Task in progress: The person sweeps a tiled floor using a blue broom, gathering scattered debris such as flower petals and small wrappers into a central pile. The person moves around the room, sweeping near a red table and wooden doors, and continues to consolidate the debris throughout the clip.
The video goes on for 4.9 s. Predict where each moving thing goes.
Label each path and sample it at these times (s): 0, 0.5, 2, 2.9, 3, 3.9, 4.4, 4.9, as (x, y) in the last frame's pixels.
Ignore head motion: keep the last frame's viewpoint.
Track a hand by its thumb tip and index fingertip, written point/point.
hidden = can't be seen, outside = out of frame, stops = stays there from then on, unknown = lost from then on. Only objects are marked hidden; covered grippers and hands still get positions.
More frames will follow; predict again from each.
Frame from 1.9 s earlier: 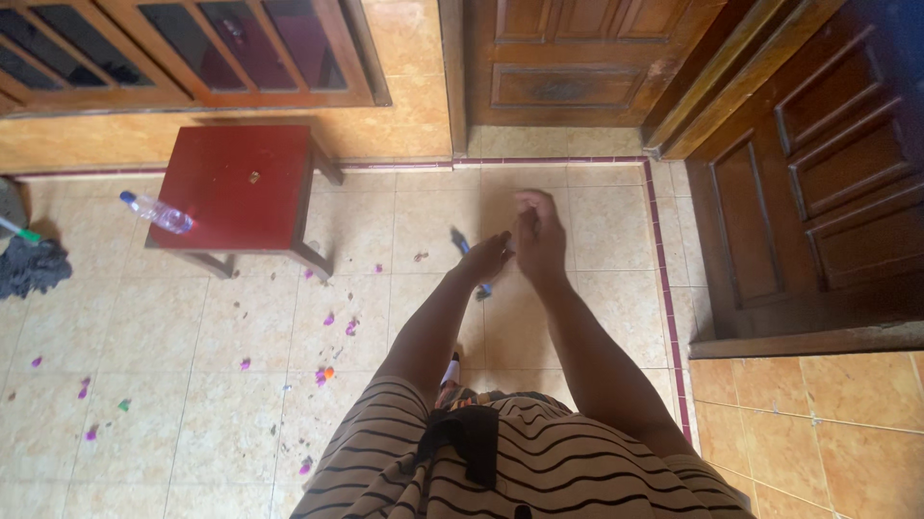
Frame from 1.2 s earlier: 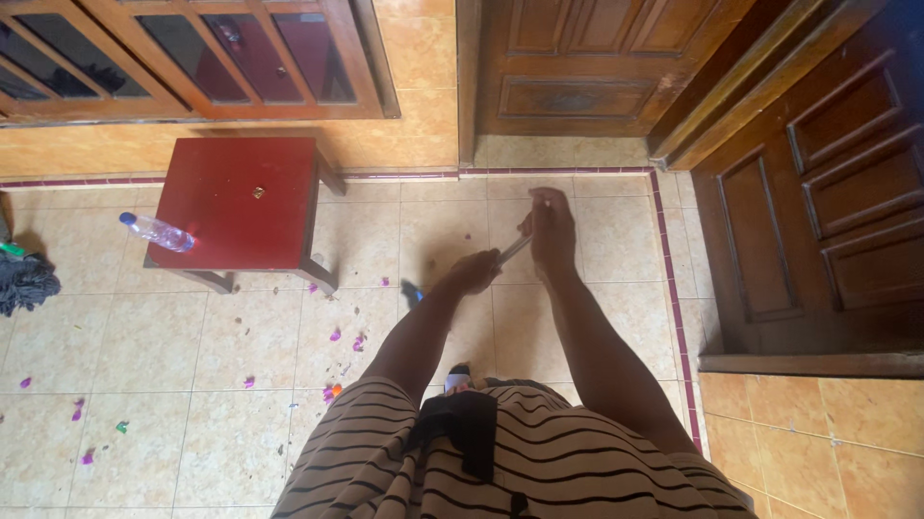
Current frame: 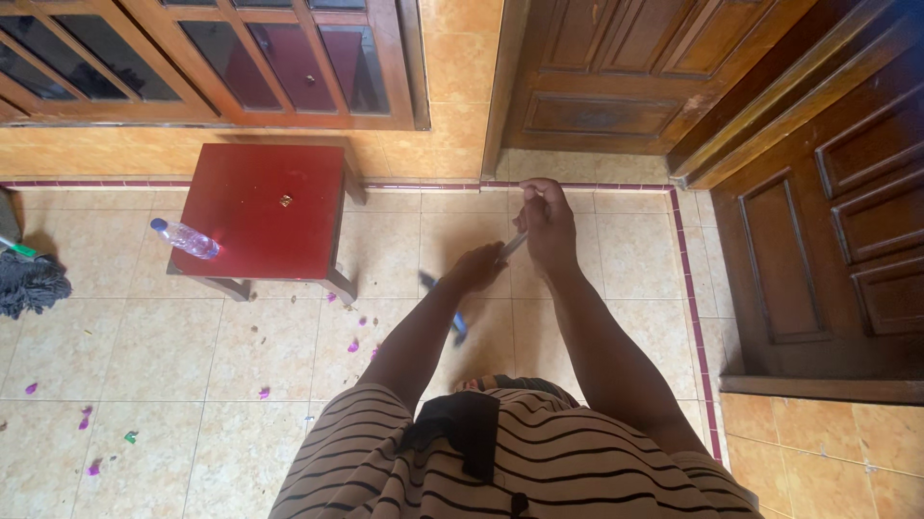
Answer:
blue broom: (459, 290) (475, 285) (478, 277) (506, 227) (497, 238) (461, 243) (432, 272) (412, 301)
left hand: (506, 264)/(499, 255) (498, 267)/(494, 261) (521, 262)/(511, 257) (526, 237)/(523, 233) (531, 238)/(525, 233) (483, 250)/(480, 248) (473, 261)/(467, 254) (456, 281)/(450, 276)
right hand: (526, 194)/(520, 191) (497, 223)/(493, 217) (559, 181)/(551, 183) (534, 209)/(527, 209) (545, 197)/(537, 197) (485, 241)/(486, 244) (468, 230)/(472, 243) (456, 235)/(454, 255)

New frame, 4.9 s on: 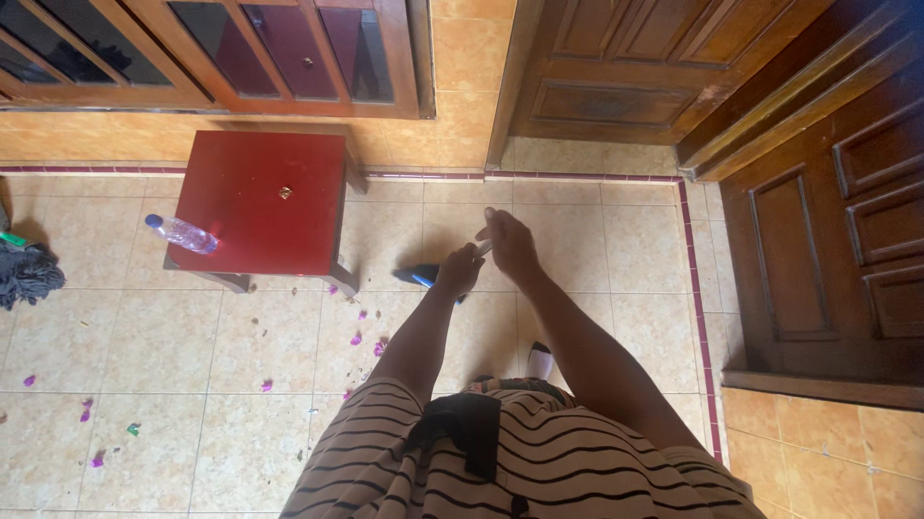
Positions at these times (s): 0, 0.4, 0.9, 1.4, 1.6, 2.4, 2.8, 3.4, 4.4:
blue broom: (440, 278) (485, 263) (450, 305) (458, 310) (466, 326) (441, 383) (473, 394) (404, 401) (346, 408)
left hand: (483, 258)/(476, 253) (525, 248)/(524, 236) (491, 284)/(486, 280) (499, 291)/(495, 283) (489, 306)/(488, 298) (493, 350)/(488, 343) (489, 368)/(487, 363) (458, 359)/(453, 350) (411, 363)/(408, 353)
right hand: (490, 211)/(487, 232) (525, 202)/(529, 221) (514, 230)/(515, 251) (506, 267)/(516, 268) (472, 305)/(479, 305) (525, 350)/(528, 356) (481, 398)/(491, 396) (467, 367)/(471, 371) (393, 363)/(402, 372)

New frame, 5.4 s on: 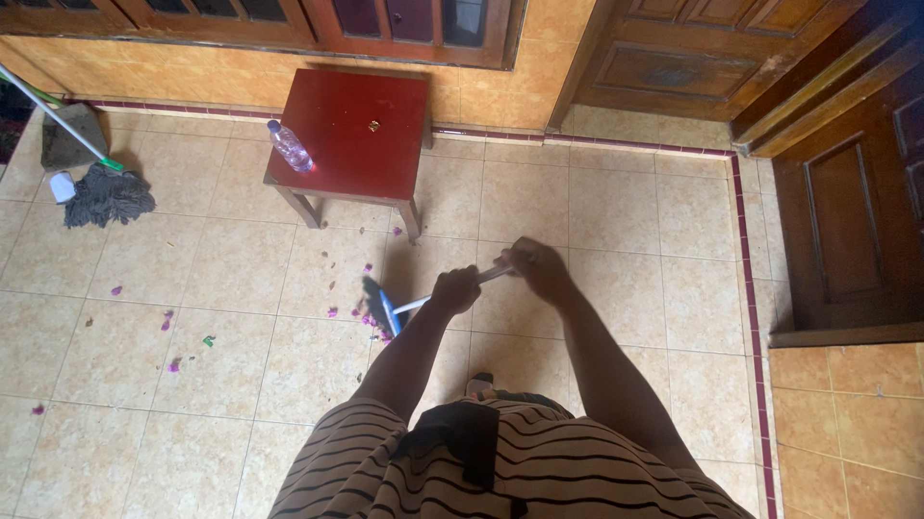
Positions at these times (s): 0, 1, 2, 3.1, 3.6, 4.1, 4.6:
blue broom: (416, 303) (422, 327) (399, 409) (345, 431) (414, 447) (312, 430) (414, 474)
small orange cap: (417, 346) (417, 346) (343, 370) (210, 381) stops
purple flower petals: (364, 314) (346, 340) (323, 408) (325, 324) stops
left hand: (478, 285)/(474, 280) (483, 317)/(480, 310) (472, 378)/(468, 370) (431, 399)/(428, 388) (442, 406)/(447, 386) (402, 403)/(403, 392) (443, 429)/(444, 416)
right hand: (506, 251)/(508, 264) (524, 298)/(521, 308) (514, 372)/(511, 378) (449, 404)/(448, 411) (390, 431)/(403, 434) (416, 408)/(414, 415) (375, 453)/(392, 459)

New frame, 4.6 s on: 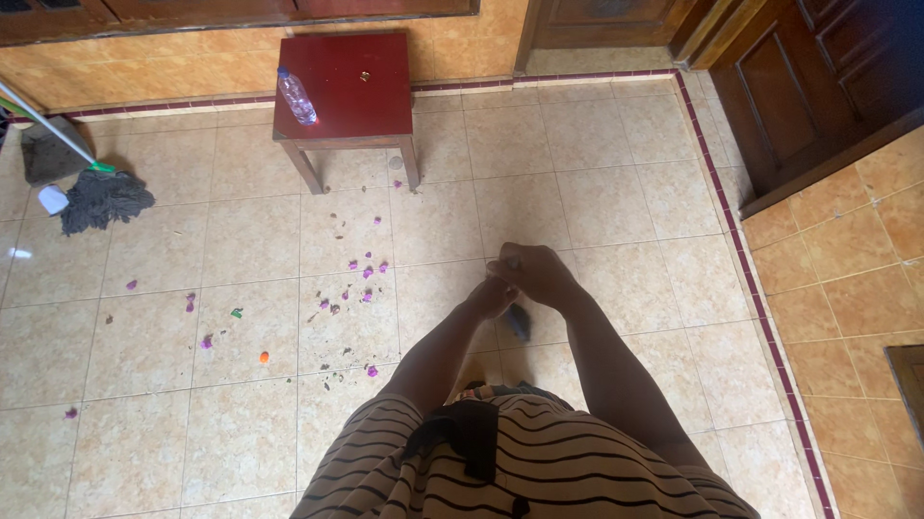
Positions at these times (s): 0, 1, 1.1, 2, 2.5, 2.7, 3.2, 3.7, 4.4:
blue broom: (514, 311) (521, 326) (506, 337) (550, 354) (447, 413) (477, 414) (485, 440) (393, 464) outside
left hand: (519, 290)/(515, 284) (521, 306)/(518, 296) (507, 318)/(504, 308) (559, 348)/(552, 338) (508, 387)/(506, 377) (533, 388)/(531, 377) (513, 415)/(512, 400) (460, 429)/(459, 419) (465, 495)/(463, 478)
right hand: (494, 263)/(507, 271) (495, 299)/(505, 302) (490, 313)/(497, 313) (558, 362)/(571, 368) (560, 377)/(557, 385) (571, 391)/(574, 400) (512, 428)/(519, 431) (493, 437)/(493, 446) outside/(447, 510)

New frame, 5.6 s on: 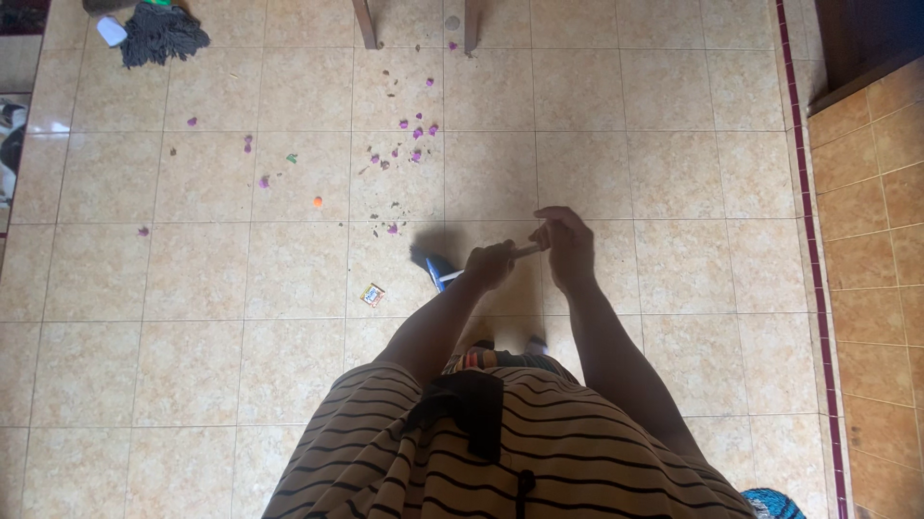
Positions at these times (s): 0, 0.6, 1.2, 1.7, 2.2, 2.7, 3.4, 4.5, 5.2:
blue broom: (453, 275) (548, 258) (542, 261) (591, 262) (546, 275) (614, 289) (525, 299) (484, 357) (417, 362)
left hand: (515, 258)/(512, 250) (567, 259)/(564, 264) (601, 259)/(599, 251) (610, 266)/(609, 251) (597, 270)/(597, 261) (624, 282)/(622, 278) (586, 292)/(586, 280) (545, 342)/(544, 332) (489, 338)/(492, 330)
right hand: (552, 216)/(539, 215) (567, 237)/(552, 225) (697, 227)/(686, 219) (655, 252)/(640, 249) (693, 247)/(682, 245) (666, 257)/(653, 258) (677, 274)/(670, 271) (587, 353)/(572, 346) (560, 332)/(547, 332)

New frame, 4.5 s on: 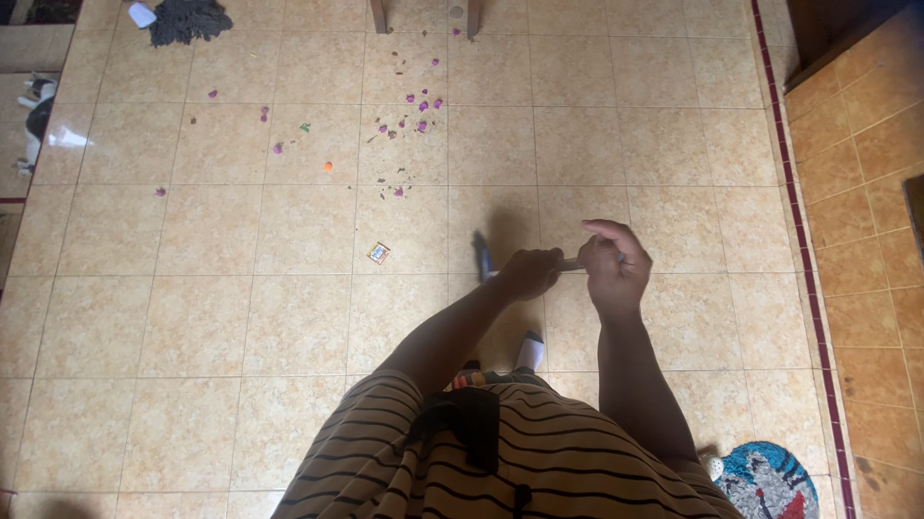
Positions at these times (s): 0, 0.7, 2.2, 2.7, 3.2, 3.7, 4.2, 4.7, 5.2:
blue broom: (497, 272) (430, 293) (562, 293) (441, 330) (526, 336) (404, 351) (477, 400) (382, 394) (487, 422)
left hand: (554, 272)/(553, 263) (499, 281)/(501, 275) (581, 292)/(578, 275) (491, 316)/(494, 311) (548, 330)/(548, 326) (480, 342)/(481, 333) (502, 396)/(512, 385) (461, 384)/(464, 377) (509, 402)/(511, 398)
right hand: (598, 237)/(583, 227) (570, 245)/(557, 243) (610, 275)/(594, 273) (546, 294)/(536, 294) (548, 321)/(534, 313) (533, 327)/(521, 325) (490, 400)/(474, 394) (512, 393)/(498, 393) (489, 405)/(474, 402)

